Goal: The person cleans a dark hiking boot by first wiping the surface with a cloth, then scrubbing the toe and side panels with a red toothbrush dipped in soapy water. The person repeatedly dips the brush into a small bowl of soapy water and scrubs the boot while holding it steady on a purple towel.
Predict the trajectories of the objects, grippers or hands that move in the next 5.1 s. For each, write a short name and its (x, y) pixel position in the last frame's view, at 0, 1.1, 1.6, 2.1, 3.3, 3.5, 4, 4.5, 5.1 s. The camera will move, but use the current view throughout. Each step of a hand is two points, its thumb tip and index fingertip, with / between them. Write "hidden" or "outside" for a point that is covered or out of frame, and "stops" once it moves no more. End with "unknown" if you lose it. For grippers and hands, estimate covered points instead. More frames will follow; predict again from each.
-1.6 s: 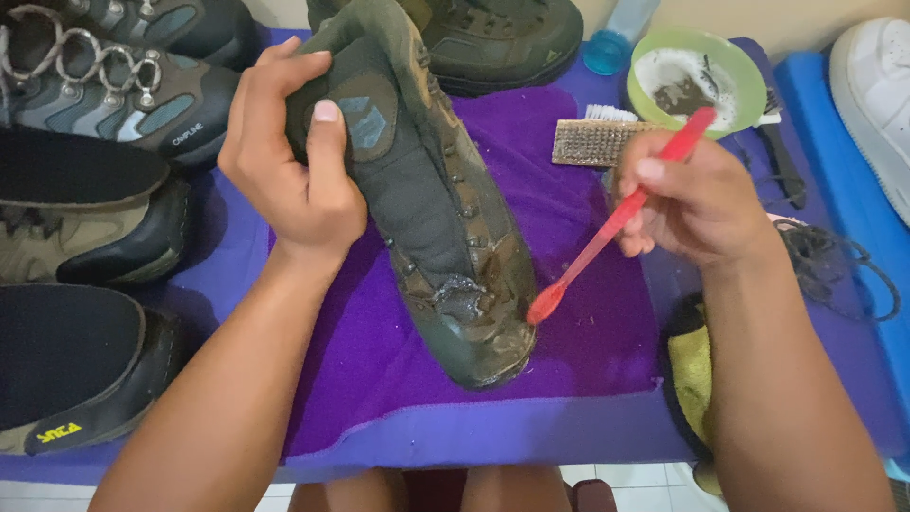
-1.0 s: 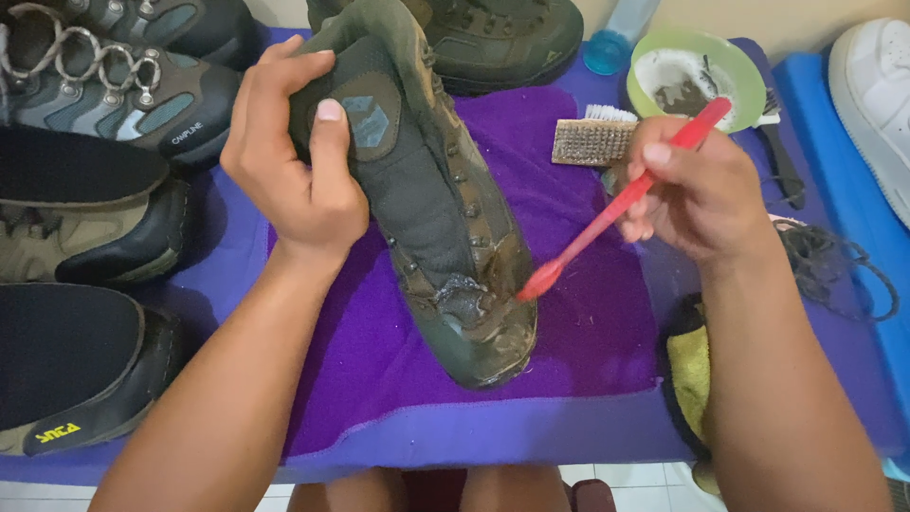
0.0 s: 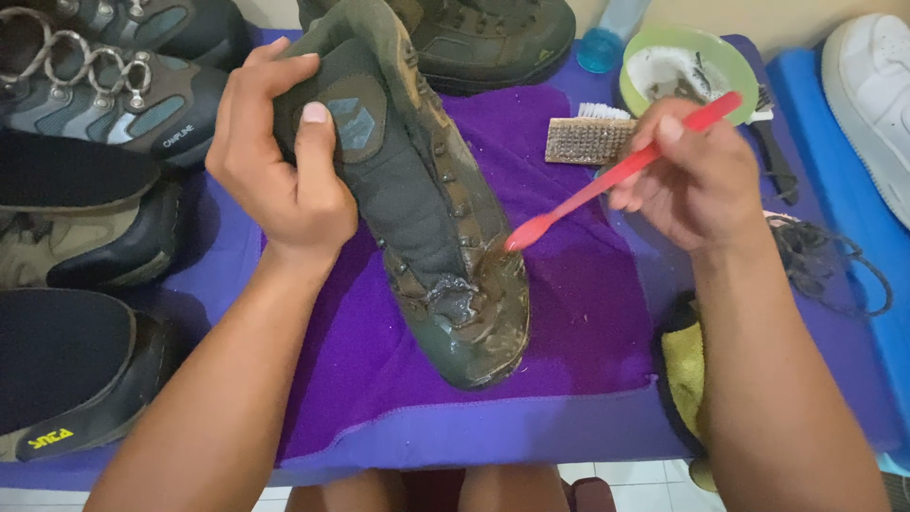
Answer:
red toothbrush: (621, 171) (605, 188) (629, 185) (606, 185) (610, 191) (639, 168) (600, 184) (588, 201) (614, 173)
right hand: (653, 128)/(635, 149) (629, 138)/(615, 159) (643, 139)/(632, 164) (638, 139)/(621, 161) (639, 146)/(625, 166) (669, 129)/(651, 149) (632, 136)/(604, 169) (623, 148)/(597, 176) (645, 137)/(623, 158)

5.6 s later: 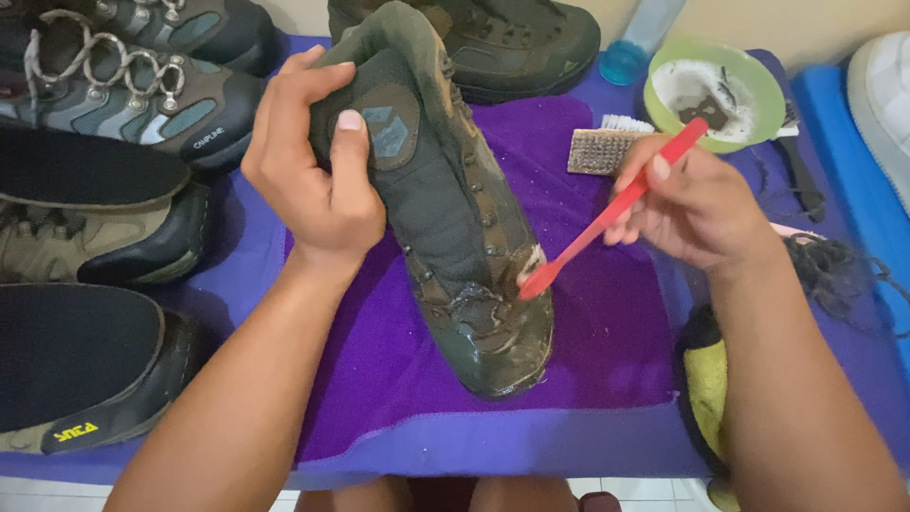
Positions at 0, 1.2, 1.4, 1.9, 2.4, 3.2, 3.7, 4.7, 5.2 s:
dark olive hiking boot: (445, 208) (444, 207) (445, 207) (445, 205) (454, 204) (395, 166) (396, 174) (422, 202) (434, 202)
red toothbrush: (614, 209) (617, 213) (633, 190) (638, 203) (628, 220) (626, 216) (630, 207) (648, 196) (641, 194)
left hand: (344, 116)/(348, 77) (343, 119)/(346, 77) (343, 119)/(346, 77) (346, 116)/(338, 73) (375, 106)/(338, 58) (262, 78)/outside (278, 162)/(93, 56) (312, 87)/(277, 22) (329, 105)/(304, 62)
right hand: (651, 160)/(624, 183) (650, 164)/(624, 186) (663, 155)/(638, 174) (661, 156)/(641, 180) (618, 155)/(616, 200) (618, 152)/(610, 191) (626, 149)/(614, 187) (678, 126)/(649, 172) (676, 122)/(640, 169)

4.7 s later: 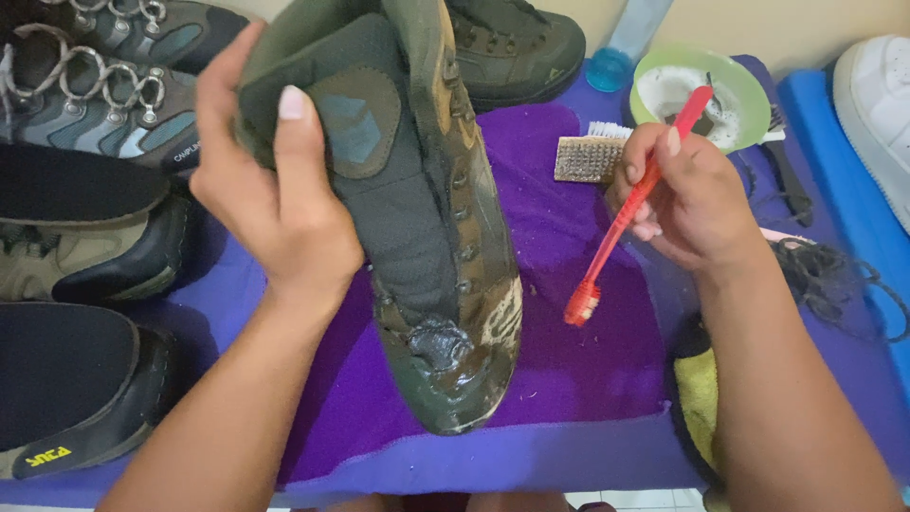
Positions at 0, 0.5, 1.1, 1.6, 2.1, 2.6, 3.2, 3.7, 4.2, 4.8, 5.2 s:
dark olive hiking boot: (405, 213) (420, 213) (420, 216) (416, 215) (417, 231) (442, 231) (450, 224) (451, 225) (457, 230) stops
red toothbrush: (636, 203) (629, 202) (631, 209) (620, 220) (631, 220) (643, 237) (604, 251) (611, 253) (601, 269) (603, 268) (581, 293)
left hand: (290, 100)/(255, 36) (311, 117)/(286, 74) (311, 121)/(293, 84) (314, 128)/(299, 109) (294, 134)/(303, 109) (315, 122)/(329, 115) (333, 128)/(344, 112) (333, 128)/(347, 118) (346, 131)/(361, 130) stops
right hand: (664, 134)/(636, 179) (661, 130)/(627, 176) (658, 187)/(638, 195) (638, 194)/(620, 210) (663, 191)/(638, 206) (675, 217)/(648, 215) (624, 241)/(606, 241) (627, 247)/(611, 247) (623, 260)/(603, 258) (620, 250)/(602, 251) (597, 268)/(583, 266)

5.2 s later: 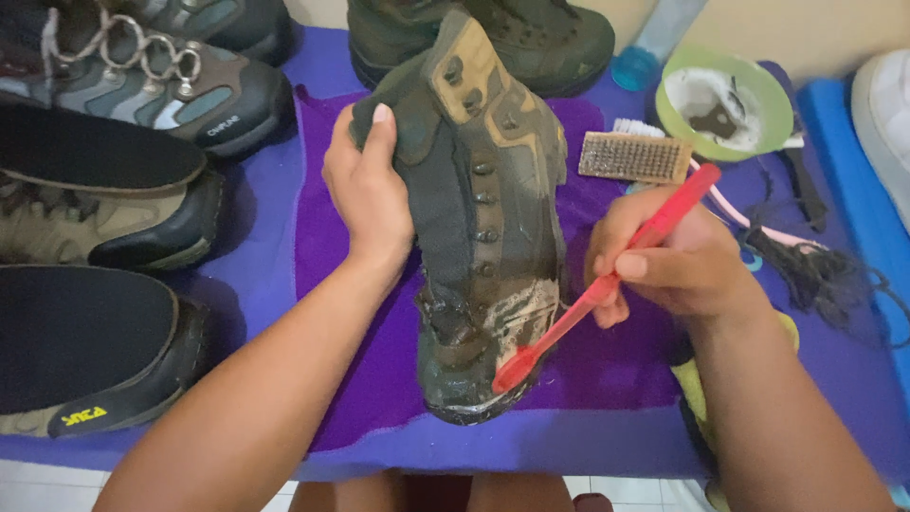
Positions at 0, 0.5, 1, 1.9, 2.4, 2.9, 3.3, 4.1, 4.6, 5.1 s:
red toothbrush: (609, 280) (635, 237) (646, 237) (638, 248) (621, 277) (650, 246) (663, 235) (636, 250) (653, 198) (621, 258)
right hand: (627, 256)/(611, 254) (645, 235)/(625, 230) (648, 242)/(629, 235) (645, 240)/(628, 241) (639, 259)/(621, 262) (666, 238)/(647, 238) (671, 232)/(653, 230) (666, 221)/(645, 227) (675, 186)/(654, 192) (658, 228)/(634, 234)

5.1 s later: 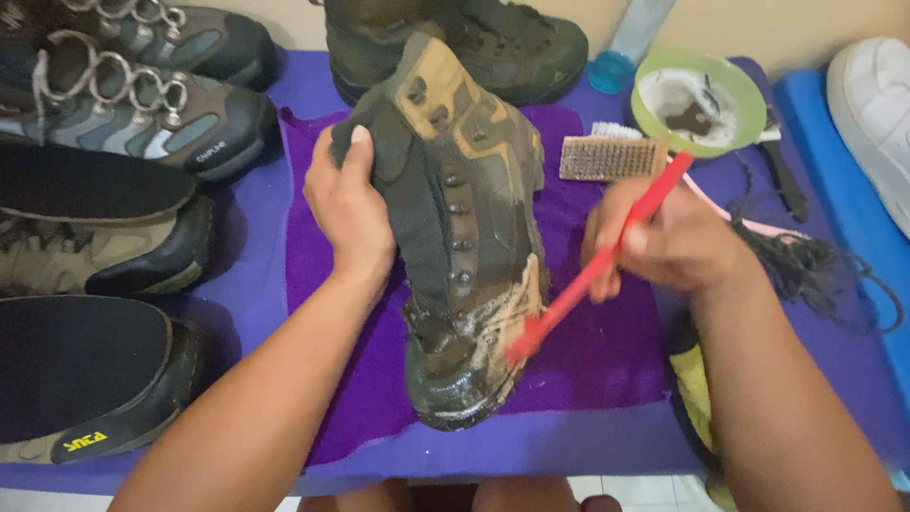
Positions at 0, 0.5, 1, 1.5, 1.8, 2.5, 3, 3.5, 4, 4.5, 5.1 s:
dark olive hiking boot: (456, 230) (460, 229) (463, 228) (469, 228) (469, 231) (469, 226) (468, 226) (470, 226) (470, 226) (449, 219) (379, 173)
red toothbrush: (601, 259) (623, 221) (604, 233) (647, 200) (627, 209) (628, 255) (579, 297) (553, 331) (553, 343) (655, 256) (718, 149)
left hand: (361, 133)/(373, 136) (363, 131)/(375, 134) (365, 133)/(375, 130) (368, 130)/(378, 126) (367, 129)/(378, 131) (366, 128)/(379, 127) (367, 128)/(379, 130) (368, 130)/(379, 132) (369, 128)/(380, 131) (353, 115)/(349, 87) (242, 88)/(207, 37)
right hand: (633, 228)/(612, 235) (641, 208)/(621, 216) (628, 208)/(609, 213) (651, 188)/(638, 195) (639, 192)/(626, 199) (628, 250)/(611, 258) (583, 297)/(563, 298) (543, 344)/(530, 338) (524, 372)/(518, 356) (671, 240)/(647, 244) (779, 114)/(740, 141)

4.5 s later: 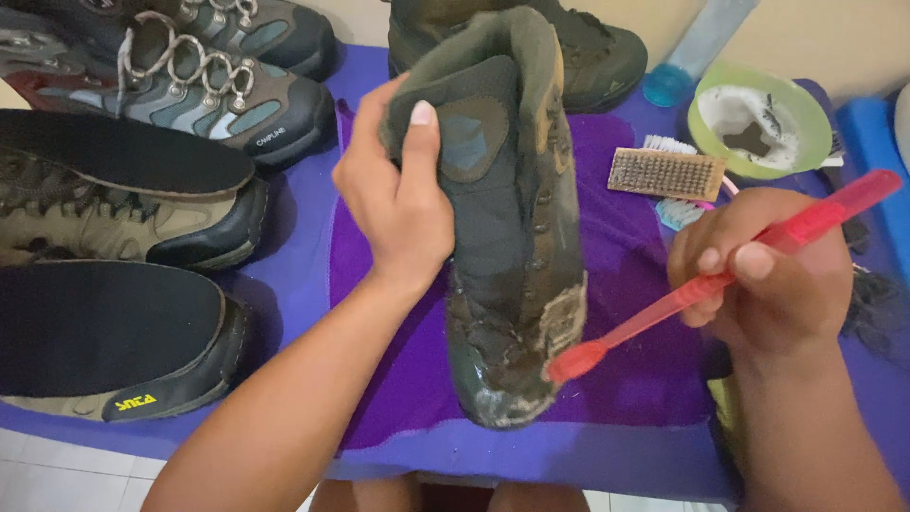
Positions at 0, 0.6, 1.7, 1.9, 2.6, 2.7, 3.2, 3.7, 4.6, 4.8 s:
dark olive hiking boot: (502, 220) (445, 169) (459, 181) (455, 182) (458, 188) stops
red toothbrush: (722, 276) (787, 171) (866, 144) (821, 116) (608, 287) (607, 290) (618, 286) (620, 287) (625, 285) (618, 289)
left hand: (420, 110)/(416, 83) (329, 76)/(297, 24) (370, 90)/(348, 55) (370, 91)/(351, 59) (375, 89)/(355, 60) stops
right hand: (744, 261)/(712, 264) (861, 140)/(813, 165) outside/(898, 159) (891, 135)/(875, 144) (605, 288)/(602, 288) (610, 287)/(607, 287) (613, 292)/(613, 296) (614, 286)/(615, 288) (610, 287)/(610, 292) (605, 288)/(608, 296)

